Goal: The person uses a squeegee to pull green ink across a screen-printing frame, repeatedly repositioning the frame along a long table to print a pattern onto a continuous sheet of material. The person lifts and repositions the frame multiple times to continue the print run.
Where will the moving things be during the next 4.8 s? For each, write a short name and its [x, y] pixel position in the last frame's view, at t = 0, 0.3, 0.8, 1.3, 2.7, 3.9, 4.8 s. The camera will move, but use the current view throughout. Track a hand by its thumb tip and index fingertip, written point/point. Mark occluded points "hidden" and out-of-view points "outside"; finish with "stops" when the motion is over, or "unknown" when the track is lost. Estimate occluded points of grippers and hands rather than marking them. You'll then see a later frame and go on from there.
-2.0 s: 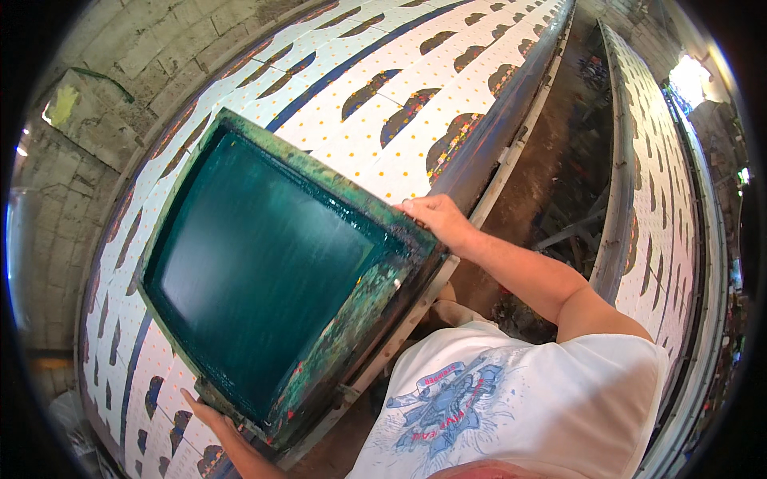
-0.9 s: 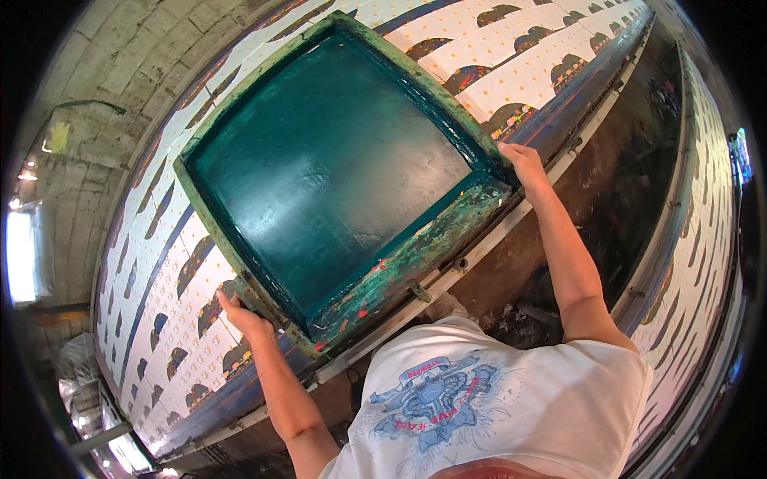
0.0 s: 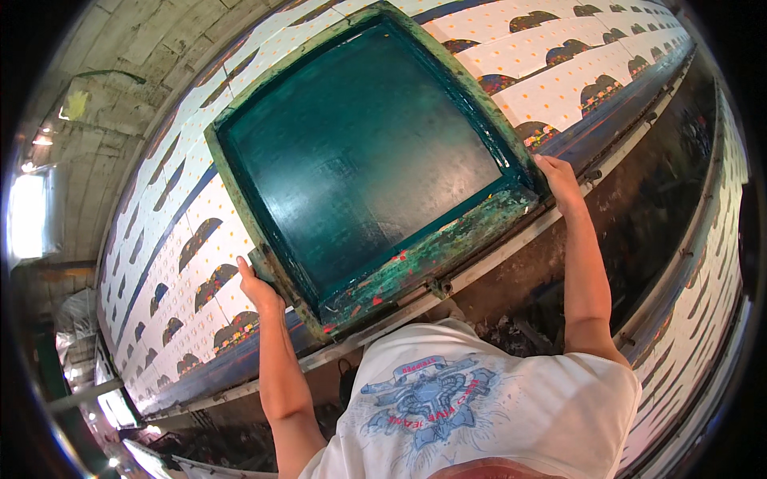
green screen-printing frame: [372, 170] [371, 171] [365, 174] [351, 194] [356, 173] [368, 186] [372, 168]
paint-stained wooden squeegee: [425, 259] [425, 259] [412, 244] [416, 253] [304, 81] [396, 194] [429, 242]
left hand: [238, 257]/[262, 251] [244, 252]/[268, 248] [251, 243]/[278, 246] [249, 244]/[268, 239] [254, 266]/[258, 261] [243, 247]/[259, 245] [245, 242]/[254, 246]
right hand: [535, 155]/[534, 157] [480, 225]/[472, 200] [433, 240]/[413, 235] [443, 244]/[416, 240] [311, 78]/[294, 80] [406, 196]/[382, 195] [490, 155]/[491, 144]

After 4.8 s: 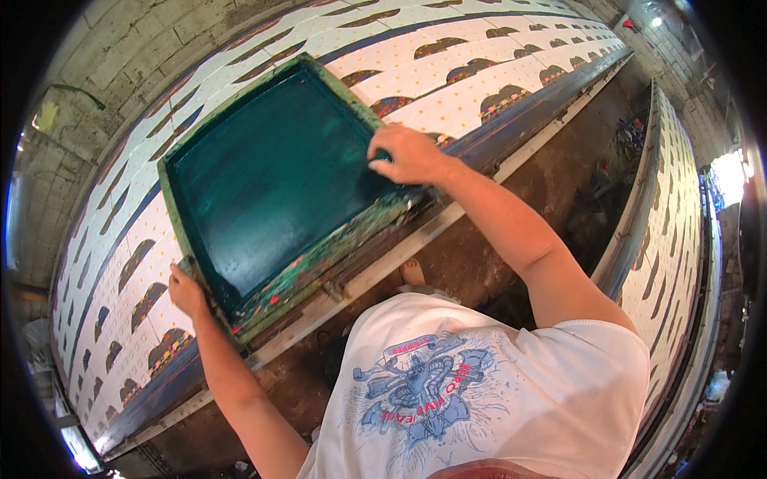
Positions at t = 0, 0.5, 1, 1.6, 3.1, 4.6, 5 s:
green screen-printing frame: [285, 198] [282, 200] [278, 204] [292, 183] [421, 59] [440, 50] [480, 59]
left hand: [172, 263]/[181, 270] [169, 273]/[171, 287] [169, 278]/[172, 291] [167, 276]/[184, 286] [272, 132]/[260, 151] [296, 98]/[288, 118] [389, 91]/[382, 100]
right hand: [377, 167]/[378, 157] [449, 98]/[439, 87] [456, 98]/[449, 94] [426, 159]/[416, 153] [511, 73]/[490, 70] [514, 50]/[494, 55] [531, 49]/[519, 54]

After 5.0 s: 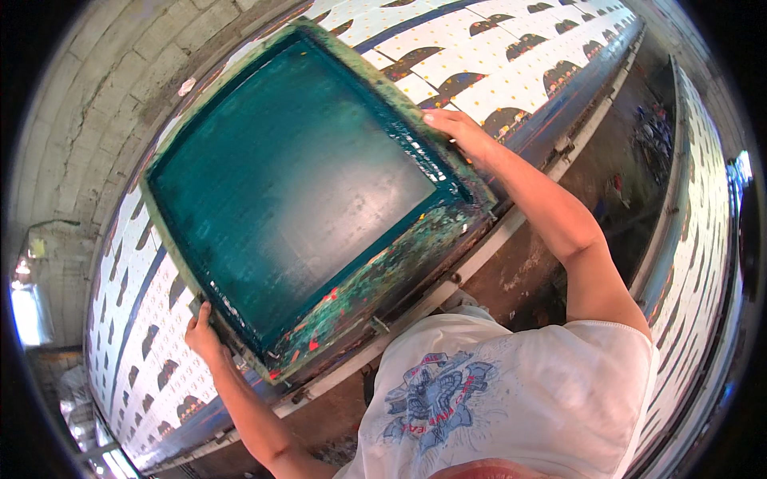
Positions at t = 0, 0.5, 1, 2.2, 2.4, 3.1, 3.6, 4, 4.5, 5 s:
green screen-printing frame: [309, 198] [351, 173] [355, 173] [351, 187] [348, 189] [346, 198] [345, 205] [344, 199] [338, 192] [337, 190]
paint-stained wooden squeegee: [366, 281] [366, 281] [366, 281] [366, 281] [366, 281] [397, 233] [409, 258] [343, 177] [287, 109] [276, 98]
left hand: [206, 304]/[207, 310] [250, 284]/[251, 292] [249, 286]/[251, 292] [251, 281]/[255, 292] [255, 282]/[257, 291] [235, 270]/[245, 267] [235, 274]/[246, 268] [234, 289]/[237, 278] [238, 304]/[237, 295] [238, 309]/[239, 300]
right hand: [424, 118]/[417, 120] [471, 104]/[461, 105] [467, 115]/[461, 108] [500, 77]/[487, 62] [478, 180]/[462, 167] [427, 224]/[403, 224] [439, 242]/[410, 243] [361, 170]/[334, 171] [296, 105]/[276, 105] [290, 92]/[270, 91]

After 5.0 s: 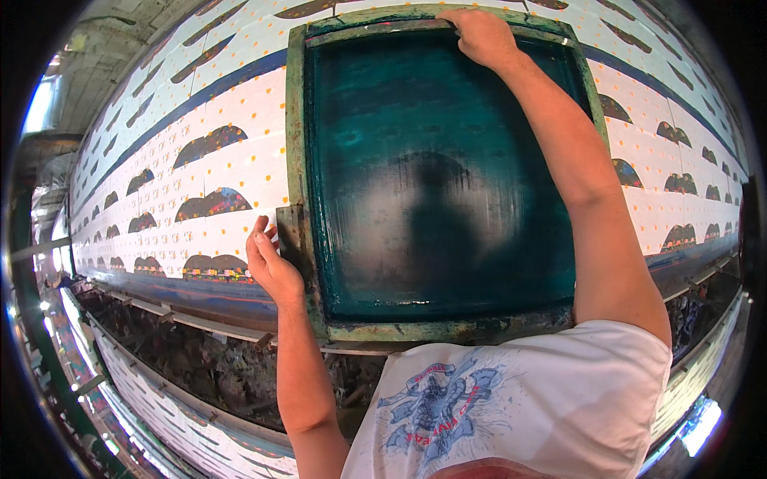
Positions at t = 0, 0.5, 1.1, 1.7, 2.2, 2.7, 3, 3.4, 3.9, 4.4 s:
green screen-printing frame: [441, 174] [444, 183] [447, 202] [456, 195] [488, 206] [484, 177] [480, 169] [482, 173] [516, 185] [646, 187]
paint-stained wooden squeegee: [441, 25] [447, 28] [473, 204] [465, 291] [480, 297] stops
left hand: [256, 234]/[261, 216] [259, 224]/[268, 211] [264, 204]/[283, 208] [269, 190]/[282, 191] [260, 190]/[258, 196] [259, 191]/[250, 198] [258, 189]/[263, 198] [256, 192]/[271, 205] [244, 180]/[272, 205] [425, 119]/[440, 146]
right hand: [463, 32]/[441, 14] [465, 38]/[446, 31] [495, 224]/[472, 207] [468, 319]/[469, 292] [596, 300]/[603, 288] [593, 269]/[584, 253] [589, 267]/[584, 252] [596, 269]/[586, 260] [637, 263]/[621, 265] [698, 238]/[691, 229]

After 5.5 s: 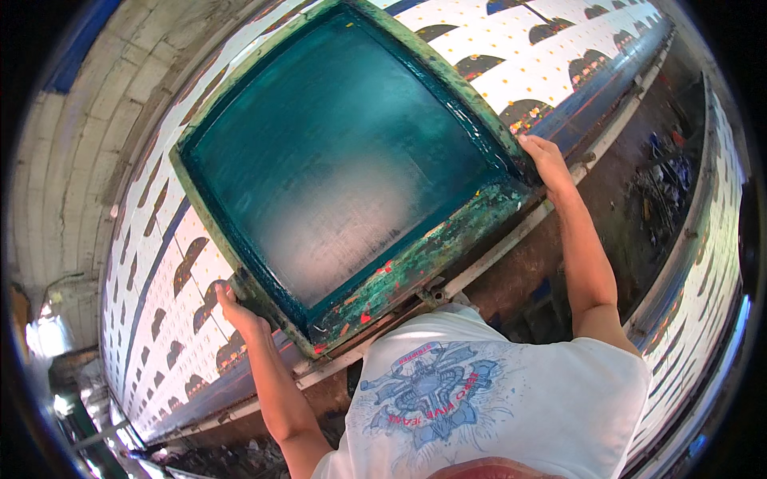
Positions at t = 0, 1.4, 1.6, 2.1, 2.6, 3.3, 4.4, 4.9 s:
green screen-printing frame: [345, 174] [353, 187] [355, 191] [348, 188] [341, 190] [335, 190] [357, 187] [356, 176]
paint-stained wooden squeegee: [417, 263] [411, 256] [407, 255] [339, 158] [288, 97] [277, 95] [386, 231] [408, 255]
left hand: [216, 285]/[240, 273] [244, 266]/[245, 253] [235, 271]/[241, 254] [237, 274]/[238, 261] [243, 280]/[237, 273] [242, 286]/[241, 277] [240, 258]/[240, 257] [247, 255]/[235, 260]
right hand: [520, 137]/[514, 146] [420, 263]/[395, 261] [417, 259]/[389, 259] [340, 167]/[316, 165] [290, 102]/[273, 102] [281, 96]/[271, 95] [397, 239]/[380, 232] [409, 294]/[391, 268]

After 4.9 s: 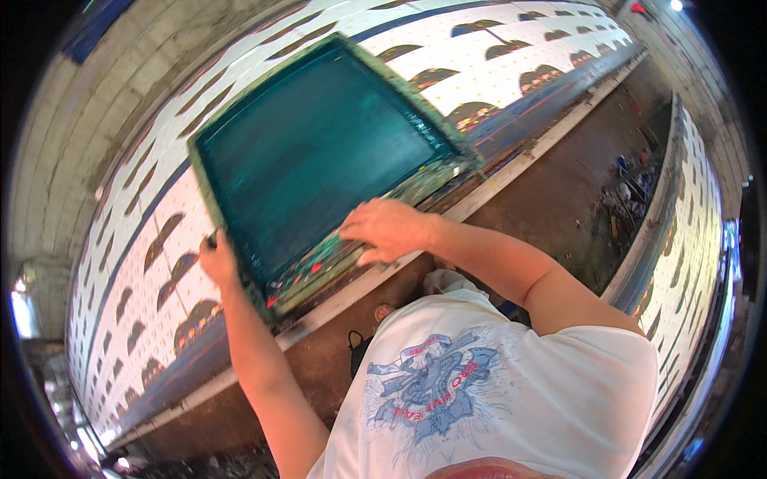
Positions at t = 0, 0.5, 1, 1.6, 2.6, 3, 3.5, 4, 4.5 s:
green screen-printing frame: [326, 168] [318, 176] [316, 175] [320, 151] [320, 151] [320, 151] [320, 151] [320, 151] [326, 161]
paint-stained wooden squeegee: [366, 228] [381, 217] stops
left hand: [219, 228]/[208, 235] [213, 242]/[200, 249] [209, 247]/[198, 255] [190, 261]/[189, 270] [269, 297]/[261, 308] [258, 304]/[253, 309] [239, 288]/[241, 289] [211, 268]/[200, 272] [206, 258]/[221, 270]
right hand: [364, 261]/[349, 236] [464, 146]/[458, 138] [486, 113]/[487, 109] [523, 10]/[517, 25] [491, 9]/[494, 28] [495, 11]/[497, 30] [493, 100]/[484, 99] [481, 130]/[472, 133] [465, 142]/[460, 138]

